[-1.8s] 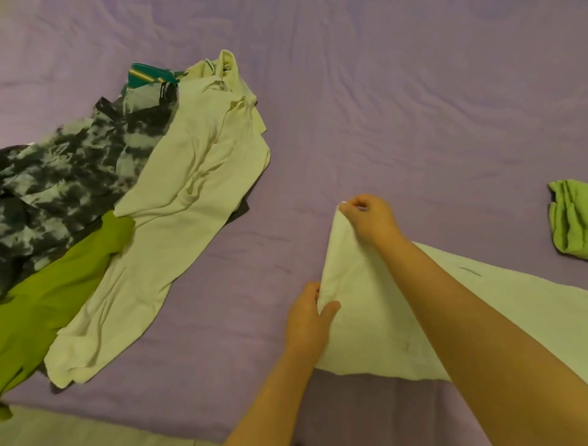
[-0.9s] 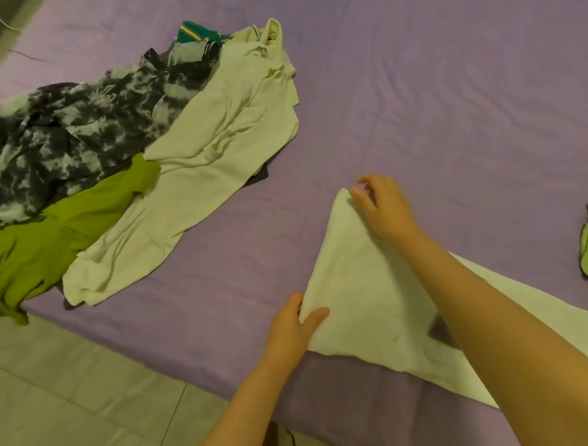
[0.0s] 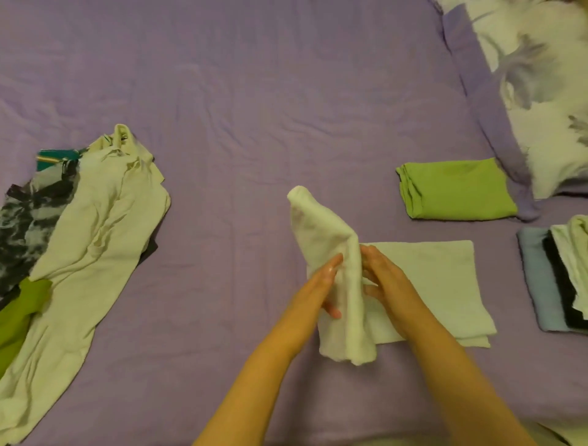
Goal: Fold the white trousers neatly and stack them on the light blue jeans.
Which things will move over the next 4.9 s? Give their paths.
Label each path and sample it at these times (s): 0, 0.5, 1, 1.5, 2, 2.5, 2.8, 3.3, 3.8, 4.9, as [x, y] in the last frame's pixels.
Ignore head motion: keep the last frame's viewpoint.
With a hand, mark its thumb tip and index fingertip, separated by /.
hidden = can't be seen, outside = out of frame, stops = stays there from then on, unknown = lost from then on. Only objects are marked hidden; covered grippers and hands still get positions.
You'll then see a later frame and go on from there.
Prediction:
white trousers: [354, 290] [455, 292] [464, 285] [464, 285] [432, 295] [440, 281] [430, 294] [434, 298] [528, 293] outside
left hand: [334, 264]/[344, 255] [409, 288]/[406, 258] [426, 301]/[411, 264] [380, 319]/[365, 306] [386, 330]/[362, 302] [374, 328]/[364, 311] [382, 331]/[373, 304] [381, 278]/[368, 284] [429, 253]/[428, 263] outside
right hand: [360, 251]/[341, 249] [495, 285]/[501, 269] [440, 299]/[443, 273] [372, 258]/[364, 241] [361, 239]/[367, 242] [367, 247]/[370, 232] [415, 275]/[422, 252] [475, 292]/[474, 298] outside outside

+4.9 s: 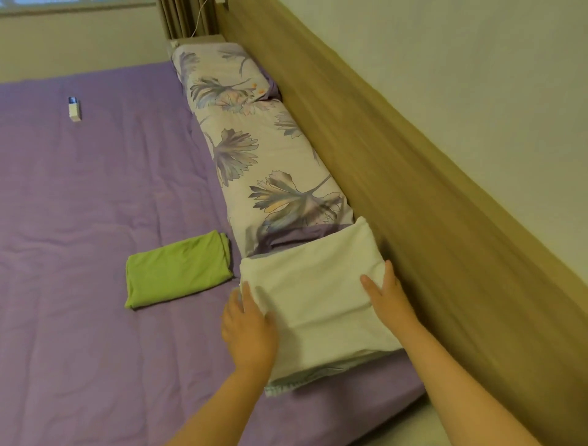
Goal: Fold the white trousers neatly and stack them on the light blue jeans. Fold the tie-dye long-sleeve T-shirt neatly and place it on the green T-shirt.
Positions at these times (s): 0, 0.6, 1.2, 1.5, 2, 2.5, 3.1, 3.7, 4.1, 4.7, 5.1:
left hand: [267, 311]/[243, 282] [307, 289]/[292, 262] [213, 331]/[215, 310] [60, 421]/[68, 387] unknown
right hand: [361, 277]/[385, 262] [327, 280]/[337, 255] [262, 312]/[266, 291] [134, 381]/[146, 353] outside unknown

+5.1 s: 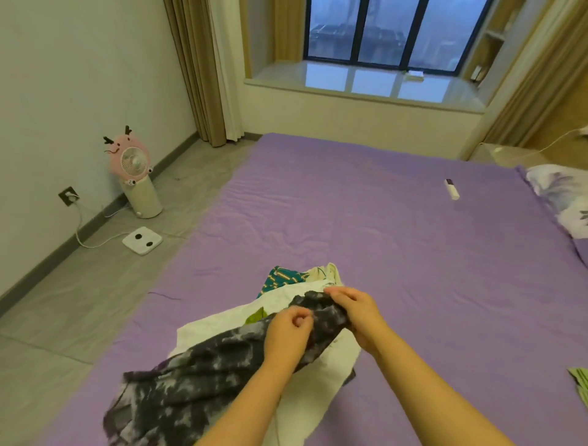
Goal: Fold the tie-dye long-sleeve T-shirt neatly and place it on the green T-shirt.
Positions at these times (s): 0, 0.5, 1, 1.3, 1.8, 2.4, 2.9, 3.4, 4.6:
tie-dye long-sleeve T-shirt: [216, 377] outside outside hidden hidden outside outside hidden outside
left hand: [310, 315]/[315, 311] [512, 304]/[504, 301] outside outside outside outside outside outside [495, 395]/[480, 379]
right hand: [331, 291]/[321, 290] [555, 293]/[542, 291] outside outside outside outside outside unknown

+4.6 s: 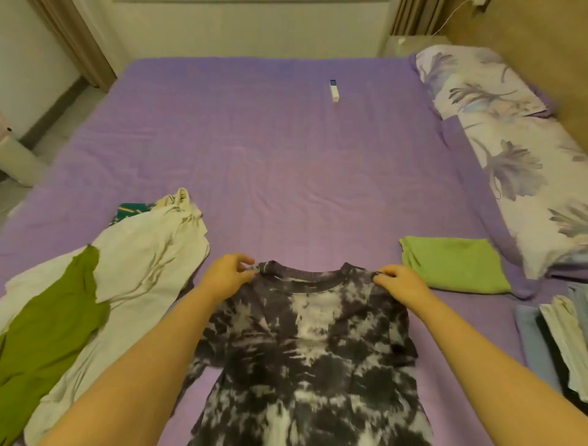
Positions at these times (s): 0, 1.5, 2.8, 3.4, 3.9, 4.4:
tie-dye long-sleeve T-shirt: [311, 377] [301, 324] [284, 336] [281, 304] [268, 301] [268, 312]
left hand: [254, 271]/[252, 261] [281, 303]/[277, 284] [179, 338]/[173, 344] [161, 306]/[154, 307] [145, 308]/[135, 315] [140, 317]/[120, 302]
right hand: [374, 278]/[376, 285] [324, 319]/[328, 298] [242, 284]/[245, 275] [240, 240]/[234, 233] [230, 241]/[233, 225] [219, 278]/[224, 257]

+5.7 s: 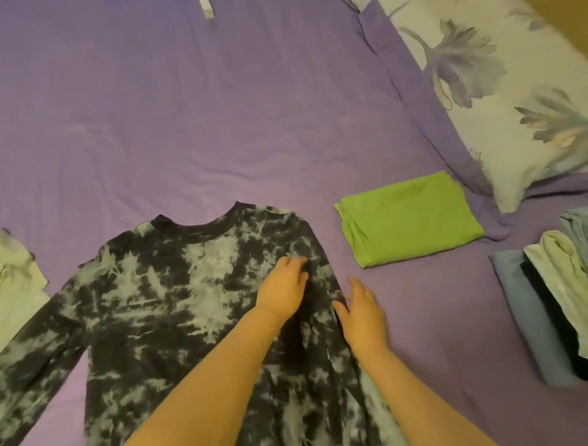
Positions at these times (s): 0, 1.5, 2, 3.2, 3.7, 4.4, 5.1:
tie-dye long-sleeve T-shirt: [193, 345] [233, 341] [225, 377] [225, 377] [235, 375] [234, 383] [222, 389]
left hand: [304, 269]/[304, 255] [386, 304]/[378, 280] [322, 368]/[317, 334] outside outside outside outside
right hand: [337, 298]/[348, 279] [455, 331]/[466, 310] [355, 392]/[355, 362] outside outside outside outside

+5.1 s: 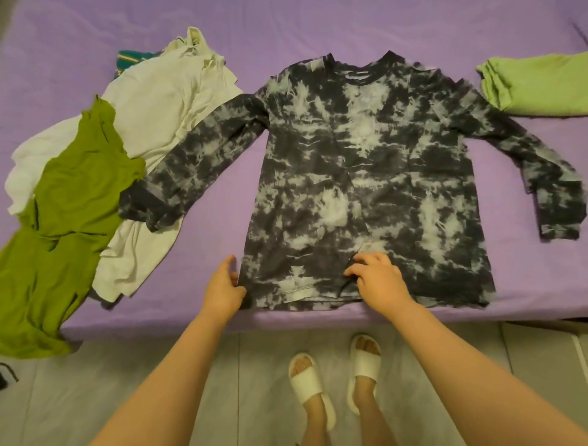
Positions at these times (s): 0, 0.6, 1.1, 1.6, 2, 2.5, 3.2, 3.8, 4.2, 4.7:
tie-dye long-sleeve T-shirt: [363, 179] [361, 181] [360, 183] [357, 186] [353, 189] [345, 186] [345, 186] [346, 154] [367, 124] [383, 148]
left hand: [240, 288]/[231, 255] [344, 288]/[343, 279] [360, 276]/[355, 282] [409, 275]/[414, 261] [417, 279]/[422, 265] [450, 241]/[438, 233] [464, 141]/[459, 136] [483, 104]/[476, 108] [522, 76]/[527, 68] outside
right hand: [359, 272]/[343, 269] [381, 287]/[378, 272] [431, 272]/[423, 270] [482, 272]/[484, 269] [508, 289]/[511, 281] [493, 243]/[488, 228] [557, 170]/[566, 162] outside outside outside

